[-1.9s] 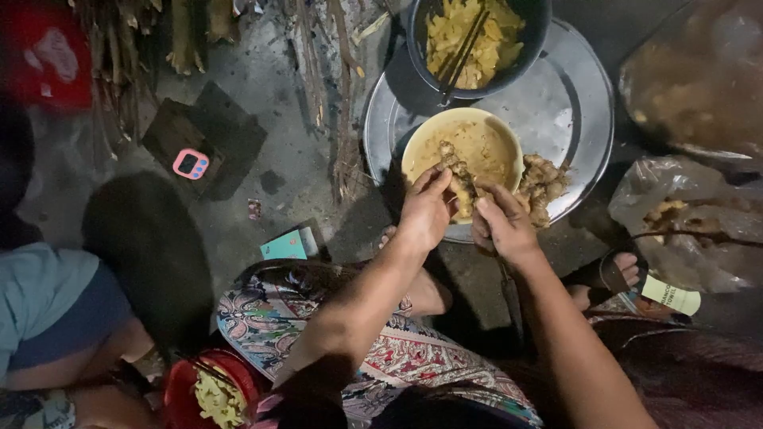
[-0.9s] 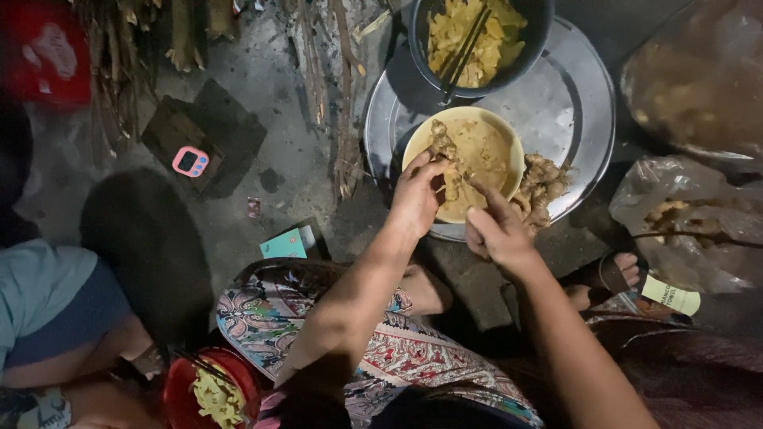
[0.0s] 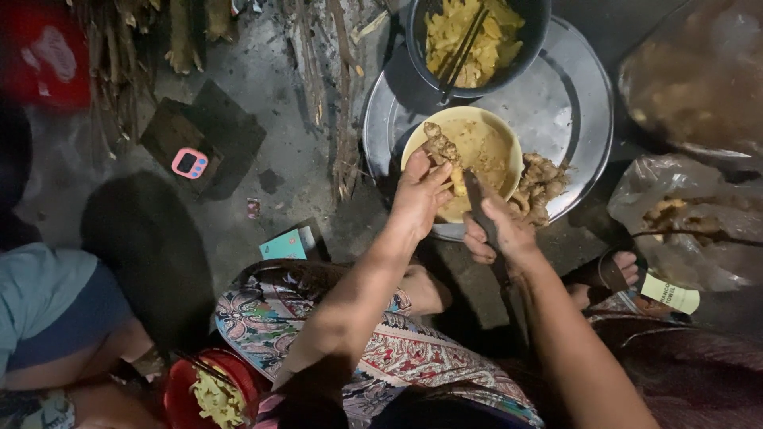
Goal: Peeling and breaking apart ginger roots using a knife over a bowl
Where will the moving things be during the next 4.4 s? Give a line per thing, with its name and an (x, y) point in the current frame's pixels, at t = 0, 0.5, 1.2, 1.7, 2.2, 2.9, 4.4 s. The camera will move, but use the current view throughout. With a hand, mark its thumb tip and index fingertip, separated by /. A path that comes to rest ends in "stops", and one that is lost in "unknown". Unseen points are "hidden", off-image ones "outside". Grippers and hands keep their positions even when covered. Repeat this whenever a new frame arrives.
left hand: (450, 164)/(436, 144) (448, 164)/(433, 144) (451, 160)/(435, 138) (447, 162)/(437, 137) (444, 158)/(443, 137) (448, 164)/(448, 144) (440, 159)/(443, 162)
right hand: (489, 195)/(466, 177) (494, 182)/(478, 226) (489, 190)/(478, 232) (479, 202)/(459, 181) (475, 198)/(453, 186) (483, 181)/(477, 231) (478, 184)/(480, 224)

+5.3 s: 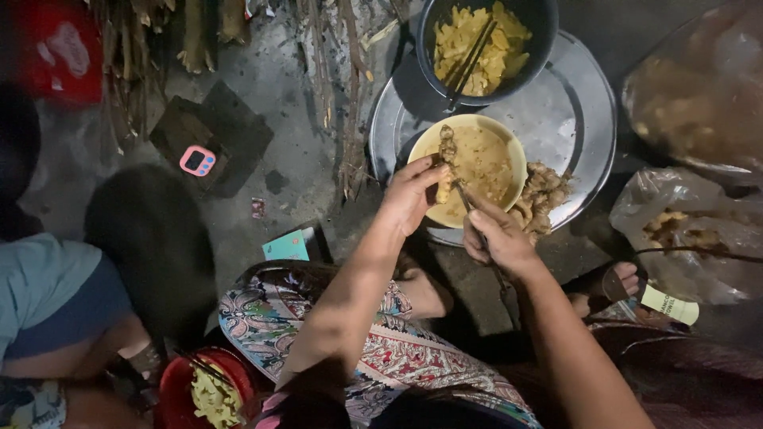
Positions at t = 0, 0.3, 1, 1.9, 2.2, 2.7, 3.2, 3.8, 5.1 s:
long dark knife: (501, 279) (500, 277) (459, 213) (458, 210) (502, 275) (492, 242) (495, 247) (520, 288) (509, 281)
knobby ginger root: (446, 164) (450, 166) (456, 174) (454, 181) (454, 189) (452, 175) (455, 173) (465, 177) (467, 176)
left hand: (449, 167)/(445, 160) (450, 169)/(438, 162) (451, 170)/(447, 175) (444, 176)/(447, 184) (448, 182)/(446, 181) (446, 178)/(438, 173) (450, 180)/(448, 181) (468, 187)/(460, 178) (467, 196)/(466, 172)
right hand: (475, 210)/(463, 183) (464, 226)/(465, 185) (453, 222)/(464, 183) (448, 226)/(461, 195) (458, 204)/(475, 188) (481, 169)/(474, 187) (486, 170)/(481, 191) (507, 186)/(494, 234) (498, 197)/(479, 213)

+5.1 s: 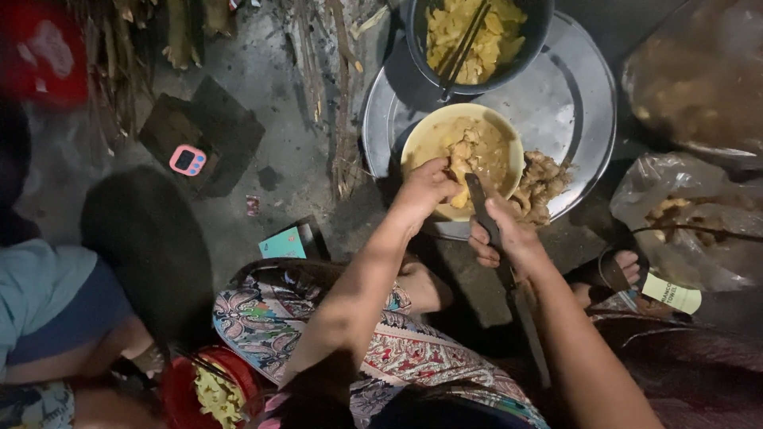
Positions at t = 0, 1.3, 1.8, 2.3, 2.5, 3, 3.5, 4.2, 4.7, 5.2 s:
right hand: (492, 190)/(474, 207) (492, 200)/(475, 173) (497, 198)/(485, 172) (507, 187)/(490, 228) (506, 189)/(491, 206) (506, 192)/(483, 185) (515, 178)/(496, 218) (500, 193)/(484, 182) (502, 190)/(486, 177) (504, 188)/(487, 175)

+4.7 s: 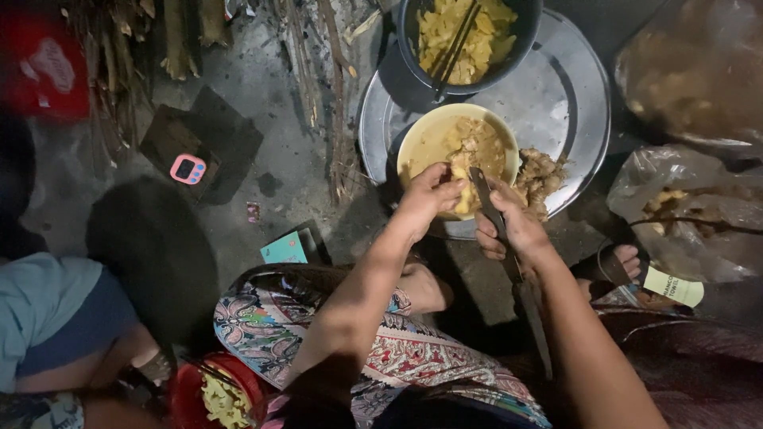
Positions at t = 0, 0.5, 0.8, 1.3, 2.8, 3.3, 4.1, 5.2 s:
left hand: (466, 182)/(461, 173) (466, 183)/(460, 174) (466, 184)/(461, 169) (459, 181)/(454, 166) (449, 176)/(448, 165) (447, 175)/(446, 166) (440, 172)/(441, 162) (449, 180)/(443, 161)
right hand: (495, 189)/(480, 178) (497, 188)/(480, 175) (502, 187)/(484, 170) (514, 179)/(496, 166) (486, 185)/(477, 200) (494, 185)/(490, 222) (458, 212)/(468, 179) (467, 206)/(471, 180)

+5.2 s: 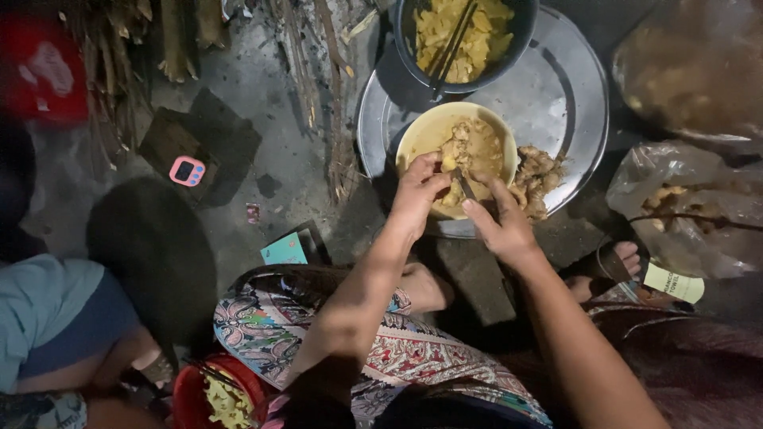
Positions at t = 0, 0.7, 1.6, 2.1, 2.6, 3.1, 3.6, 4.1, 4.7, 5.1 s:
long dark knife: (503, 269) (503, 269) (468, 206) (514, 266) (499, 269) (509, 267) (506, 263) (513, 261) (507, 266) (499, 270)
knobby ginger root: (453, 164) (452, 181) (458, 167) (464, 180) (457, 168) (462, 172) (462, 171) (463, 169) (456, 178) (453, 178)
left hand: (450, 177)/(443, 157) (450, 174)/(439, 164) (452, 171)/(452, 158) (457, 191)/(455, 166) (441, 172)/(445, 159) (452, 177)/(454, 159) (452, 179)/(455, 162) (449, 175)/(452, 159) (456, 174)/(454, 160) (452, 167)/(452, 160)
right hand: (467, 203)/(471, 177) (465, 200)/(469, 177) (456, 208)/(462, 167) (479, 194)/(486, 161) (476, 200)/(485, 164) (501, 179)/(481, 203) (497, 176)/(494, 191) (509, 168)/(500, 214) (500, 166)/(485, 214) (487, 187)/(464, 182)

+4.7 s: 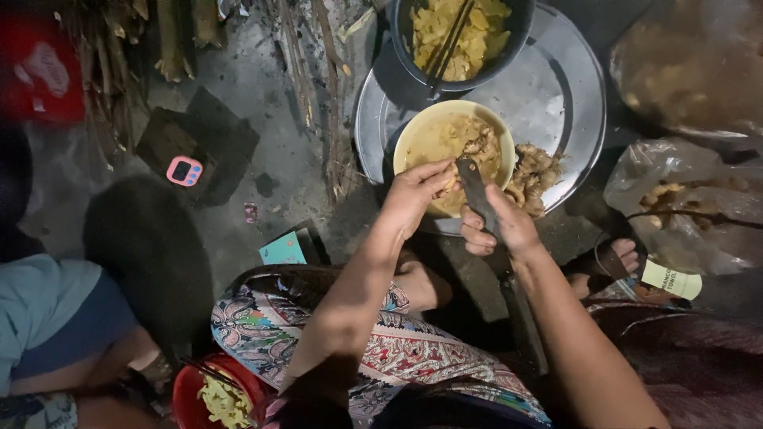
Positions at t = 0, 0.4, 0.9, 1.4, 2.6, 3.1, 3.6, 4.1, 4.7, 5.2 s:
long dark knife: (505, 265) (498, 269) (511, 262) (508, 265) (515, 266) (471, 203) (506, 263) (469, 201) (465, 206) (510, 263)
left hand: (454, 173)/(451, 160) (450, 166)/(450, 160) (453, 172)/(450, 160) (461, 182)/(456, 163) (451, 185)/(449, 170) (449, 181)/(447, 169) (448, 184)/(443, 173) (447, 184)/(442, 172) (441, 179)/(441, 174) (439, 183)/(440, 172)
right hand: (498, 165)/(483, 213) (485, 186)/(462, 181) (512, 165)/(496, 212) (503, 177)/(472, 199) (490, 193)/(481, 168) (462, 205)/(466, 165) (478, 201)/(469, 176) (464, 208)/(465, 173) (465, 211)/(465, 171) (492, 192)/(483, 164)

